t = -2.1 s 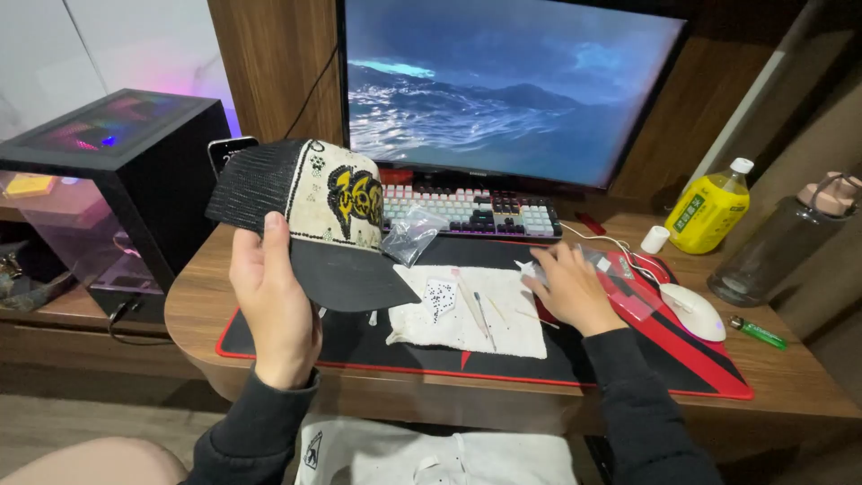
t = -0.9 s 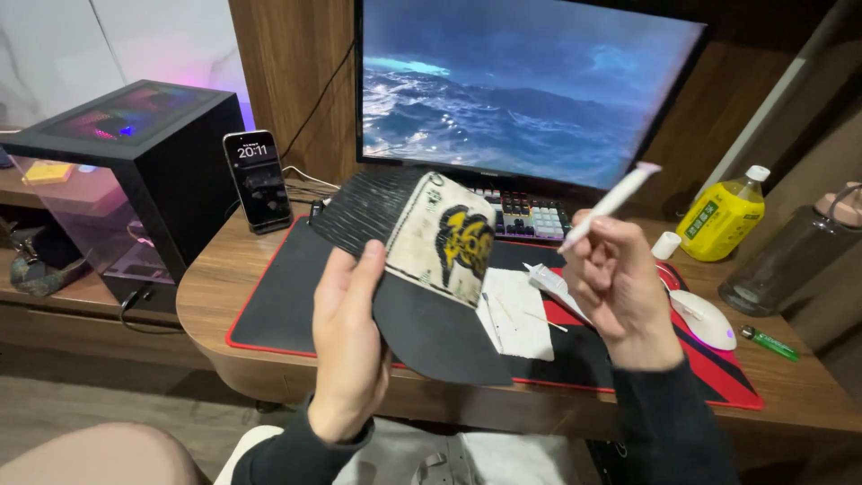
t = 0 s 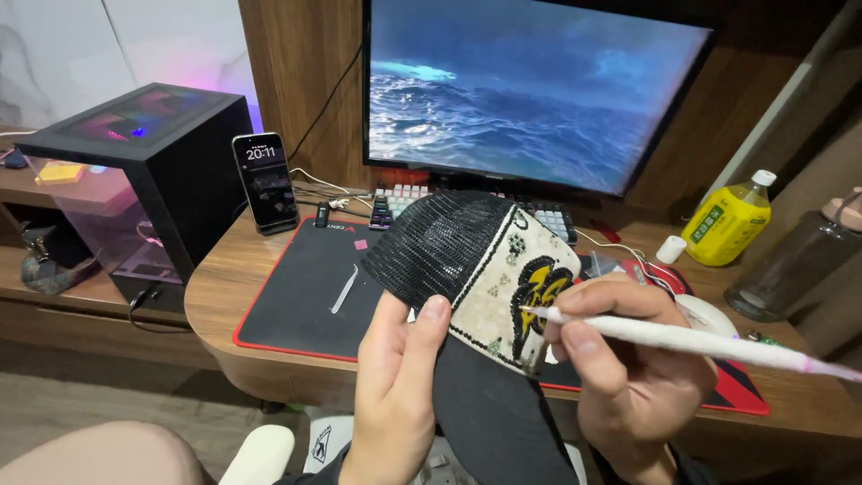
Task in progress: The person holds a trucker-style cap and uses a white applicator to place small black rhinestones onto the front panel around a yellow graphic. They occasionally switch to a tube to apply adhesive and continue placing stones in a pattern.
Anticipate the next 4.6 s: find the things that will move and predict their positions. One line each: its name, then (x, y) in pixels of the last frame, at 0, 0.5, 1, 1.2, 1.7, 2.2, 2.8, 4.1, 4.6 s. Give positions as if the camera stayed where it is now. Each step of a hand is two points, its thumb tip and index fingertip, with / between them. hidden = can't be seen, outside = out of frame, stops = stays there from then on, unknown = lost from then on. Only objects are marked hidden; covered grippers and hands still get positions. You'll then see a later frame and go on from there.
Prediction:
black and cream trucker cap: (474, 307) (475, 310) (477, 311) (478, 310) (413, 264) (316, 210) (320, 214) (326, 219) (347, 231)
white applicator pen with pink end: (680, 339) (674, 344) (667, 336) (673, 336) (625, 234) (513, 257) (489, 281) (479, 283) (528, 245)
left hand: (439, 304)/(453, 252) (443, 304)/(461, 261) (446, 306)/(464, 271) (445, 306)/(461, 257) (367, 253)/(362, 296) (251, 214)/(261, 182) (259, 215)/(276, 202) (268, 217)/(285, 188) (290, 222)/(306, 198)
right hand: (572, 317)/(575, 307) (557, 313)/(559, 305) (550, 310)/(548, 302) (556, 309)/(556, 302) (589, 235)/(590, 258) (478, 270)/(478, 270) (462, 289)/(460, 292) (453, 293)/(450, 299) (497, 253)/(491, 251)

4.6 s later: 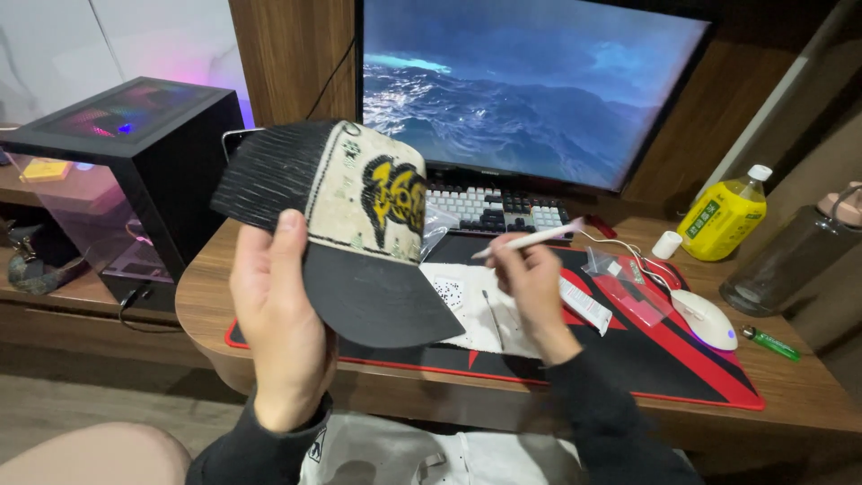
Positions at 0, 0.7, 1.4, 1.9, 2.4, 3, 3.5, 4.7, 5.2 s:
black and cream trucker cap: (345, 226) (461, 305) (465, 307) (463, 309) (462, 307) (469, 314) (460, 308) (460, 305) (322, 215)
white applicator pen with pink end: (528, 240) (636, 312) (646, 326) (627, 313) (628, 311) (620, 292) (605, 305) (618, 302) (559, 232)
left hand: (286, 217)/(303, 192) (412, 279)/(434, 253) (419, 286)/(437, 244) (418, 280)/(440, 258) (419, 281)/(440, 252) (423, 277)/(434, 283) (418, 280)/(437, 279) (418, 277)/(442, 268) (268, 223)/(285, 262)
right hand: (497, 248)/(491, 246) (538, 300)/(534, 299) (543, 300)/(541, 291) (529, 296)/(529, 288) (531, 290)/(530, 285) (528, 286)/(526, 282) (516, 294)/(514, 288) (526, 289)/(525, 283) (512, 236)/(508, 242)

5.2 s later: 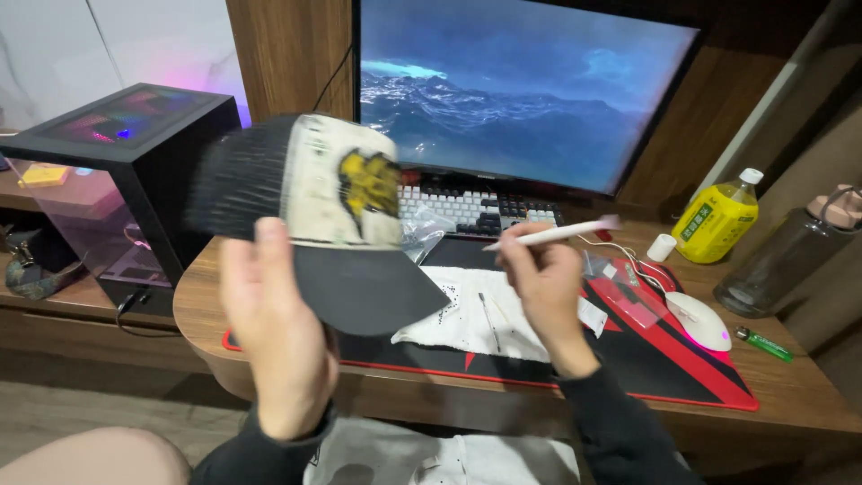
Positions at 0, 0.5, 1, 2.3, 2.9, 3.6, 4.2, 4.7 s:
black and cream trucker cap: (318, 218) (283, 204) (284, 206) (296, 211) (302, 214) (444, 287) (455, 308) (454, 307)
white applicator pen with pink end: (552, 234) (487, 273) (485, 271) (474, 257) (482, 257) (610, 280) (588, 294) (585, 295)
left hand: (265, 226)/(281, 264) (220, 221)/(248, 221) (219, 220)/(248, 233) (231, 220)/(256, 249) (241, 222)/(265, 259) (400, 274)/(392, 321) (426, 290)/(413, 333) (426, 293)/(425, 326)
right hand: (506, 238)/(503, 244) (460, 283)/(456, 287) (463, 279)/(459, 288) (453, 268)/(450, 276) (459, 265)/(456, 270) (535, 276)/(524, 281) (509, 286)/(500, 289) (500, 291)/(495, 290)

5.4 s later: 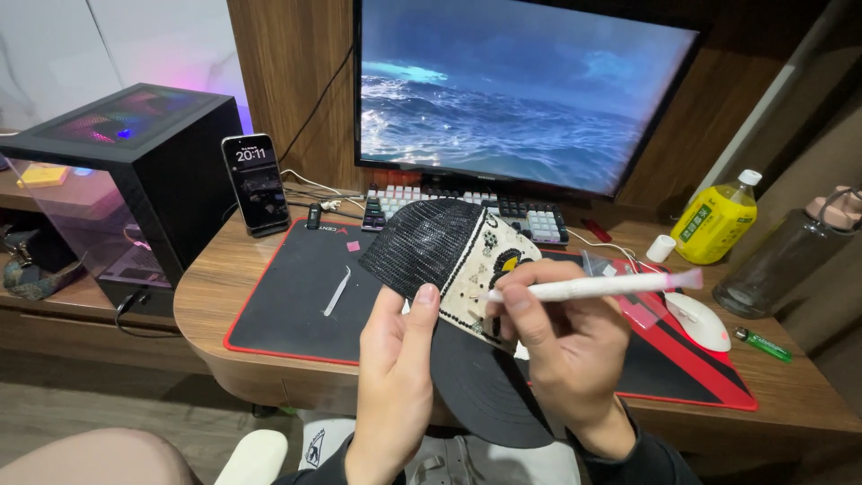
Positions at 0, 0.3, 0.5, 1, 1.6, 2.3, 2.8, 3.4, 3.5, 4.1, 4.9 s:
black and cream trucker cap: (455, 307) (385, 247) (302, 207) (256, 187) (269, 195) (279, 199) (282, 201) (315, 213) (337, 227) (448, 291) (449, 299)
white applicator pen with pink end: (590, 287) (606, 234) (551, 233) (483, 268) (477, 273) (474, 274) (472, 278) (510, 255) (538, 238) (584, 307) (563, 310)
left hand: (428, 291)/(426, 324) (339, 240)/(336, 285) (246, 212)/(261, 255) (177, 212)/(219, 251) (193, 210)/(234, 267) (208, 212)/(248, 227) (211, 212)/(248, 233) (247, 221)/(284, 245) (274, 228)/(310, 245) (400, 280)/(397, 331) (418, 289)/(406, 337)
right hand: (512, 285)/(504, 290) (553, 232)/(542, 242) (511, 234)/(508, 243) (457, 278)/(454, 284) (453, 285)/(452, 292) (450, 288)/(449, 294) (449, 290)/(448, 296) (479, 264)/(476, 266) (503, 240)/(500, 245) (503, 299)/(497, 296) (486, 306)/(481, 303)

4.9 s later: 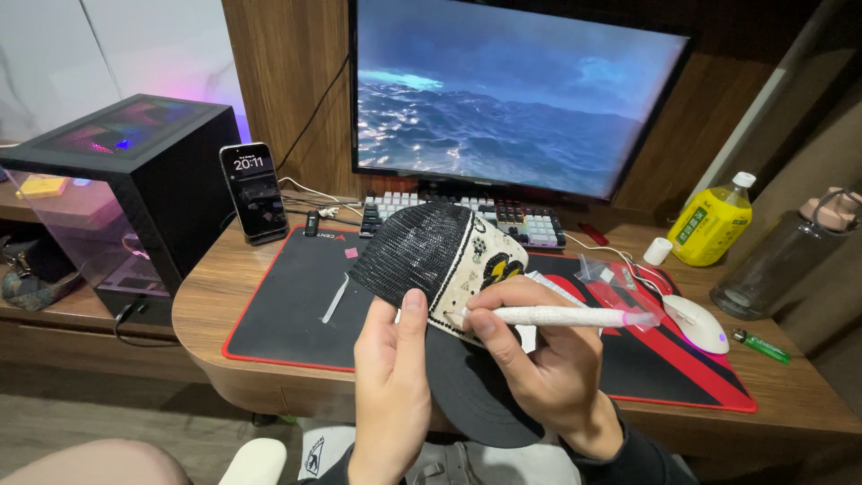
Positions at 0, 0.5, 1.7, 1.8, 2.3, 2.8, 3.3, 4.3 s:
black and cream trucker cap: (444, 307) (444, 307) (273, 215) (275, 216) (286, 219) (291, 221) (298, 224) (311, 230)
white applicator pen with pink end: (558, 317) (554, 317) (477, 283) (478, 283) (473, 284) (467, 304) stops
left hand: (414, 298)/(402, 346) (414, 296)/(404, 344) (201, 224)/(239, 225) (204, 223)/(239, 216) (218, 224)/(252, 240) (224, 226)/(255, 258) (230, 227)/(263, 254) (246, 227)/(274, 267)
right hand: (480, 314)/(475, 311) (477, 313)/(472, 310) (454, 293)/(452, 297) (454, 292)/(452, 299) (447, 297)/(447, 303) (437, 331)/(457, 298) (433, 332)/(457, 296) (437, 330)/(465, 294)

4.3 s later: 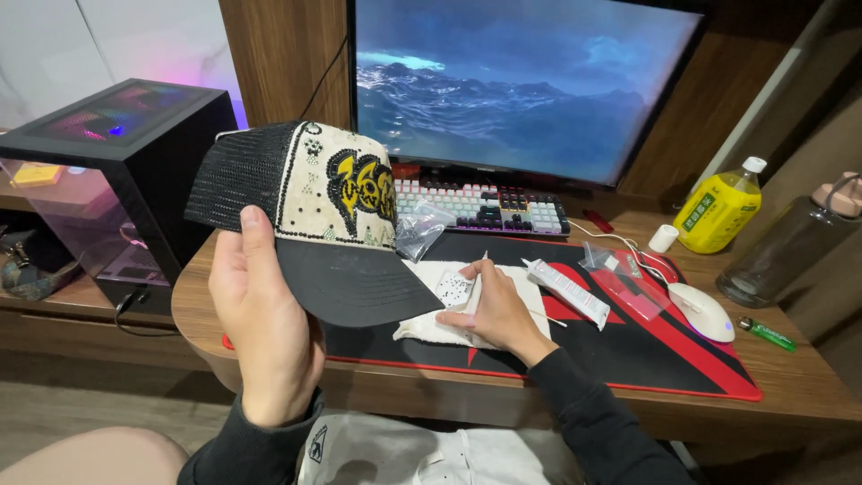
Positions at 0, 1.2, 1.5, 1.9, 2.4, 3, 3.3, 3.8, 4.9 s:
black and cream trucker cap: (310, 218) (315, 221) (317, 222) (328, 225) (431, 278) (447, 297) (446, 297) (445, 297) (312, 218)
white applicator pen with pink end: (475, 288) (481, 268) (480, 268) (498, 250) (607, 252) (594, 286) (590, 294) (583, 295) (482, 258)
left hand: (243, 216)/(272, 257) (249, 219)/(280, 252) (252, 220)/(283, 253) (267, 222)/(295, 255) (378, 258)/(397, 296) (393, 274)/(410, 310) (393, 274)/(403, 316) (392, 272)/(409, 307) (242, 219)/(282, 226)
right hand: (440, 319)/(468, 282) (462, 281)/(457, 285) (460, 281)/(456, 288) (479, 263)/(473, 261) (544, 265)/(535, 257) (521, 291)/(514, 283) (514, 297)/(511, 289) (511, 299)/(508, 293) (460, 275)/(458, 280)

